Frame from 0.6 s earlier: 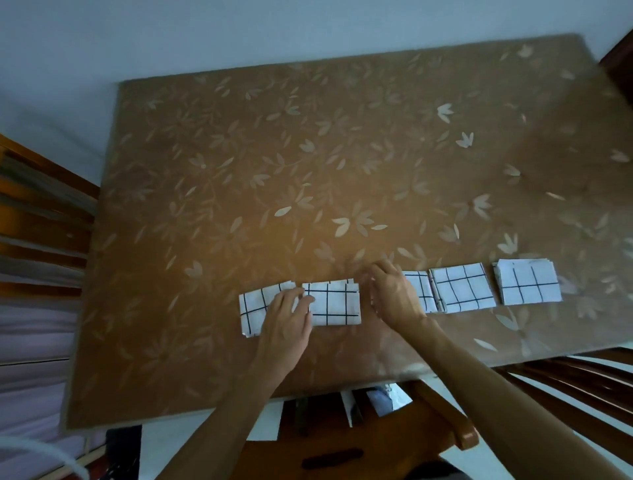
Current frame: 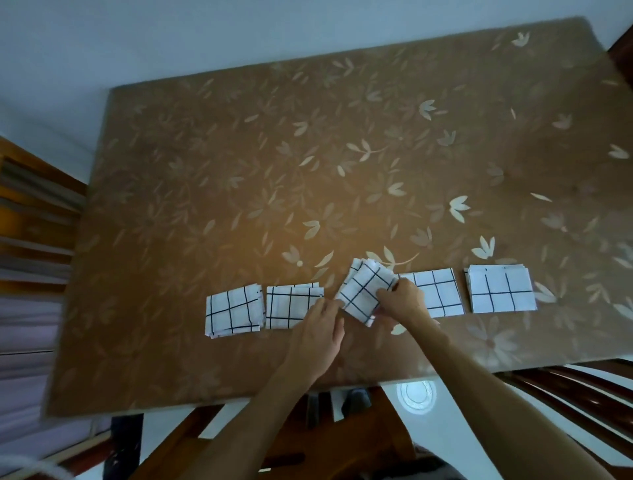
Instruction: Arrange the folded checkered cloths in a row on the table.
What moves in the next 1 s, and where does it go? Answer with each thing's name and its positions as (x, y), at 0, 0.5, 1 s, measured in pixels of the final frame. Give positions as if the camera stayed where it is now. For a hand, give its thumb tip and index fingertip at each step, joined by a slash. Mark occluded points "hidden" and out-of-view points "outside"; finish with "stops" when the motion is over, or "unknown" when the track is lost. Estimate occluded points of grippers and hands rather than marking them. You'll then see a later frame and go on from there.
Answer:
folded white checkered cloth: (366, 290) (361, 301) (363, 302)
left hand: (341, 316)/(344, 302) (350, 328)/(352, 311) (349, 325)/(352, 308)
right hand: (382, 294)/(388, 295) (385, 307)/(388, 330) (387, 301)/(401, 318)

